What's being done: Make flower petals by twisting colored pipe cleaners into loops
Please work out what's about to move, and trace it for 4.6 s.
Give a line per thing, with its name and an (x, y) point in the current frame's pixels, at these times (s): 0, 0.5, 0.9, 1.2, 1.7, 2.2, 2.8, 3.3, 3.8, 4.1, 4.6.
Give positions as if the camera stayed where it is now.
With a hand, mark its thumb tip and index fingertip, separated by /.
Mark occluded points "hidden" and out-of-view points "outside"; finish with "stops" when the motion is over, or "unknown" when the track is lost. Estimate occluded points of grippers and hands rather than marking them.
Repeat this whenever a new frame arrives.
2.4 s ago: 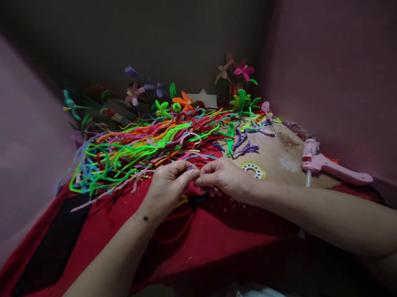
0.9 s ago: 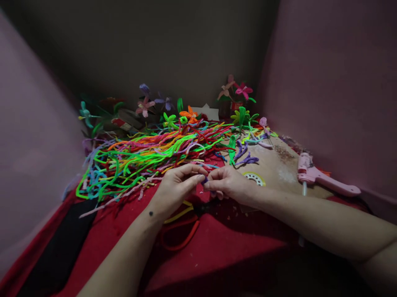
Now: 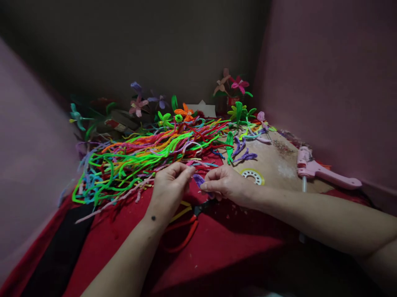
short purple pipe cleaner: (199, 180) (204, 167) (207, 173) (207, 175) (207, 174) (206, 176) (206, 168) (206, 171) stops
left hand: (194, 169)/(192, 179) (209, 177)/(201, 172) (211, 183)/(203, 180) (210, 183)/(205, 191) (207, 182)/(205, 188) (205, 180)/(211, 185) (206, 177)/(206, 183) (206, 176)/(206, 186) (208, 179)/(208, 186) (209, 181)/(206, 187) (208, 182)/(204, 192)
right hand: (200, 188)/(210, 194) (201, 175)/(205, 180) (203, 169)/(205, 174) (203, 170)/(207, 176) (204, 165)/(208, 172) (203, 167)/(209, 173) (205, 157)/(212, 170) (204, 163)/(210, 169) (204, 163)/(210, 170) (205, 162)/(210, 168) (201, 170)/(208, 177)

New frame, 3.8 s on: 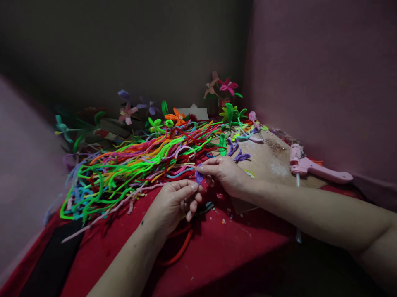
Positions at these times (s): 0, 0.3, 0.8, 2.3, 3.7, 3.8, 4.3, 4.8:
left hand: (201, 185)/(202, 191) (201, 187)/(199, 193) (201, 188)/(198, 198) (202, 188)/(202, 190) (201, 184)/(198, 190) (200, 184)/(197, 190) (198, 182)/(197, 195) (181, 177)/(186, 184)
right hand: (196, 168)/(202, 175) (196, 167)/(202, 173) (193, 176)/(201, 182) (199, 161)/(205, 176) (196, 168)/(201, 182) (195, 169)/(201, 180) (194, 179)/(195, 183) (202, 181)/(200, 177)

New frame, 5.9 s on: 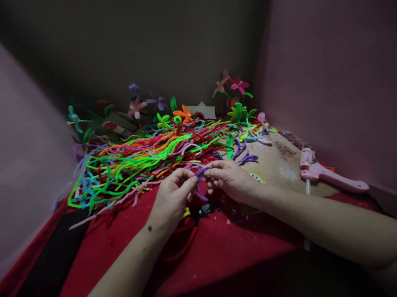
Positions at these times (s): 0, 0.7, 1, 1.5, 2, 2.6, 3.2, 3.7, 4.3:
short purple pipe cleaner: (200, 175) (199, 177) (200, 177) (210, 186) (204, 184) (209, 179) (216, 180) (201, 181) (195, 177)
left hand: (201, 177)/(195, 181) (197, 175)/(191, 177) (196, 176)/(189, 181) (206, 185)/(205, 191) (200, 187)/(201, 187) (196, 192)/(201, 192) (199, 196)/(202, 205) (172, 163)/(173, 170) (163, 164)/(166, 169)
right hand: (202, 175)/(205, 175) (203, 175)/(206, 174) (207, 174)/(210, 174) (202, 180)/(206, 177) (203, 185)/(205, 180) (208, 169)/(209, 161) (222, 144)/(223, 143) (213, 155)/(209, 154) (214, 148)/(212, 151)

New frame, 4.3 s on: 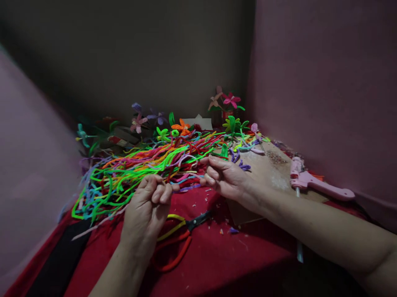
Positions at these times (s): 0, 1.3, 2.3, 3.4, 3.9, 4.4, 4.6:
short purple pipe cleaner: (189, 188) (176, 194) (179, 202) stops
left hand: (161, 176)/(163, 181) (136, 196)/(135, 197) unknown
right hand: (208, 160)/(205, 164) (202, 182)/(198, 177) (203, 190)/(198, 189) (204, 192)/(199, 194) (205, 193)/(198, 195) (202, 181)/(197, 180) (210, 156)/(206, 154)

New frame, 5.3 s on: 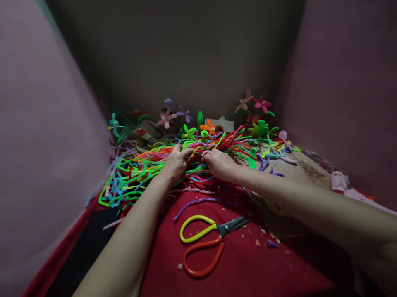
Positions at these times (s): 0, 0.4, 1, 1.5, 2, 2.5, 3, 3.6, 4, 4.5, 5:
long purple pipe cleaner: hidden hidden hidden (236, 103) (224, 187) (227, 182) (216, 195) (213, 186) (207, 177) (210, 169) (226, 160)
left hand: (189, 156)/(194, 150) (187, 155)/(194, 149) (194, 159)/(193, 148) (192, 159)/(192, 149) (195, 160)/(195, 147) (227, 187)/(233, 186) (188, 156)/(195, 155) (165, 149)/(176, 150) (157, 148)/(169, 150) (153, 149)/(165, 151) (152, 154)/(145, 148)
right hand: (209, 163)/(202, 163) (206, 164)/(208, 166) (210, 165)/(209, 169) (250, 124)/(246, 128) (225, 189)/(235, 193) (228, 187)/(232, 190) (228, 205)/(227, 215) (235, 194)/(233, 200) (235, 189)/(238, 201) (245, 177)/(245, 188) (245, 181)/(236, 186)

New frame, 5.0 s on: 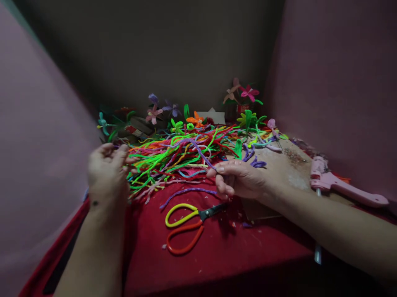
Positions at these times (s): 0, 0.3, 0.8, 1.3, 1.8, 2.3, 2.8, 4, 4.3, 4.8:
long purple pipe cleaner: (200, 152) (199, 158) (202, 159) (198, 163) (196, 165) (195, 165) (194, 168) (198, 160) (189, 165) (188, 165)
scissors with yellow and red handles: (196, 218) (197, 220) (186, 230) (178, 197) (182, 195) (184, 195) (185, 200) (192, 215) stops
left hand: (130, 151)/(123, 145) (190, 224)/(198, 219) (181, 234)/(188, 222) (163, 212)/(180, 192) (164, 207)/(177, 187) (167, 211)/(180, 188) (169, 211)/(181, 189) (185, 216)/(193, 207) (202, 175)/(200, 173) (206, 177)/(204, 178)
right hand: (218, 171)/(209, 176) (216, 173)/(215, 177) (215, 171)/(218, 174) (213, 174)/(216, 178) (217, 182)/(215, 181) (217, 182)/(217, 182) (217, 183)/(218, 183) (214, 174)/(215, 177) (210, 182)/(212, 185) (210, 184)/(207, 192)

